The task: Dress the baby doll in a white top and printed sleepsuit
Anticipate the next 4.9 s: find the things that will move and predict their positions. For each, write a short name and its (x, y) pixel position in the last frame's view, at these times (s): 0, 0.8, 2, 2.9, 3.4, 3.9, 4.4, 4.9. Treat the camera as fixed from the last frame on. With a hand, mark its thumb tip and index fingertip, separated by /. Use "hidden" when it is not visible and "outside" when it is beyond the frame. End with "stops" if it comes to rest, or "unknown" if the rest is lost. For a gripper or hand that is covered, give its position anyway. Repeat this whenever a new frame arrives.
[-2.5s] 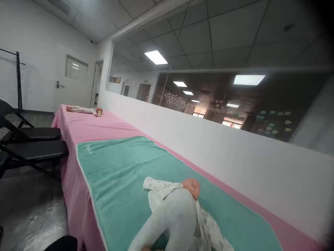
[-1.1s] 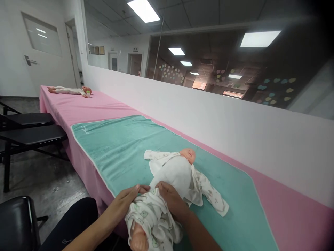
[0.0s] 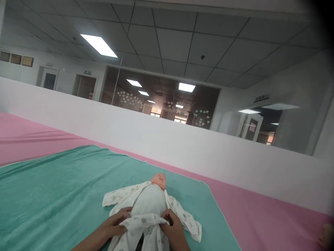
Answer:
baby doll: (149, 205) (149, 205) (147, 211) (148, 205) stops
printed baby pants: (142, 234) (141, 236) outside (137, 244) outside outside outside outside
white long-sleeved baby top: (159, 199) (159, 199) (159, 199) (159, 199) (150, 198) (151, 199) (151, 195) (151, 195)
left hand: (126, 223)/(131, 222) (137, 213)/(143, 196) (139, 210)/(146, 199) (144, 197)/(146, 185) (135, 187)/(132, 189) (120, 184)/(123, 181) (145, 214)/(143, 211) (143, 200)/(146, 199)
right hand: (161, 222)/(163, 222) (159, 222)/(162, 231) (150, 201)/(147, 197) (151, 201)/(156, 190) (162, 197)/(162, 193) (183, 208)/(179, 198) (149, 217)/(153, 209) (152, 204)/(150, 205)

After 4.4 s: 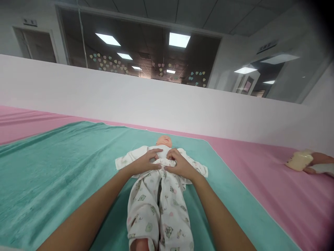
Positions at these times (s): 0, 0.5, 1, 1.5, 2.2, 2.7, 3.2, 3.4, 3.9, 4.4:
printed baby pants: (160, 204) (160, 195) (162, 187) (161, 182) (162, 189) (161, 189) (164, 187) (163, 186) (165, 188) (162, 192)
left hand: (162, 167)/(159, 165) (156, 157)/(159, 157) (151, 153)/(153, 154) (157, 150)/(156, 153) (147, 163)/(150, 163) (145, 174)/(149, 173) (148, 172)/(153, 165) (151, 169)/(152, 167) (148, 167)/(144, 162) unknown
right hand: (166, 168)/(168, 162) (166, 159)/(165, 160) (171, 154)/(170, 153) (171, 150)/(172, 157) (176, 159)/(179, 166) (181, 177)/(178, 174) (182, 176)/(179, 173) (179, 172)/(180, 171) (175, 163)/(175, 165) (178, 166)/(179, 166)

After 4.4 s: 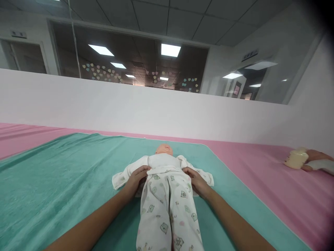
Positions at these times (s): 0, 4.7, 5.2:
baby doll: (165, 172) (164, 162) (166, 166)
printed baby pants: (168, 208) (166, 196) (170, 202)
right hand: (184, 177)/(185, 177) (180, 164)/(172, 165) unknown

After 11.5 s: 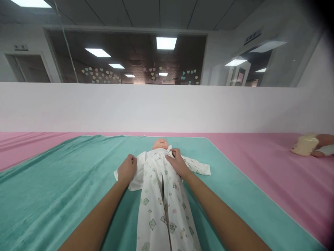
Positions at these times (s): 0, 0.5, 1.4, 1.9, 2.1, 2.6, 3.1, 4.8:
left hand: (135, 159)/(135, 162) (133, 160)/(133, 156) (145, 161)/(141, 167) (142, 157)/(140, 162) (139, 155)/(139, 160) (163, 162)/(167, 162) (146, 157)/(149, 158) (149, 182)/(150, 180)
right hand: (167, 156)/(170, 151) (160, 156)/(155, 151) (183, 164)/(184, 171) (183, 165)/(183, 169) (177, 168)/(175, 172) (172, 169)/(170, 161) (167, 156)/(172, 161) (188, 196)/(194, 199)

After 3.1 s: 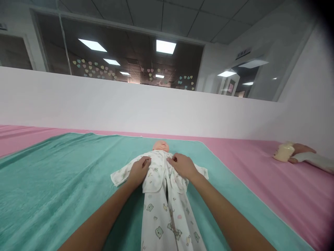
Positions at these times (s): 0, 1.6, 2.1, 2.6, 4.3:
white long-sleeved baby top: (162, 168) (168, 167) (167, 171) (167, 175) (162, 178)
left hand: (149, 159)/(150, 160) (152, 185)/(153, 182) (146, 189)/(141, 197) (144, 199)/(133, 223) unknown
right hand: (170, 158)/(174, 163) (192, 198)/(199, 202) (189, 206)/(185, 214) (188, 205)/(188, 213) (163, 154)/(165, 157)

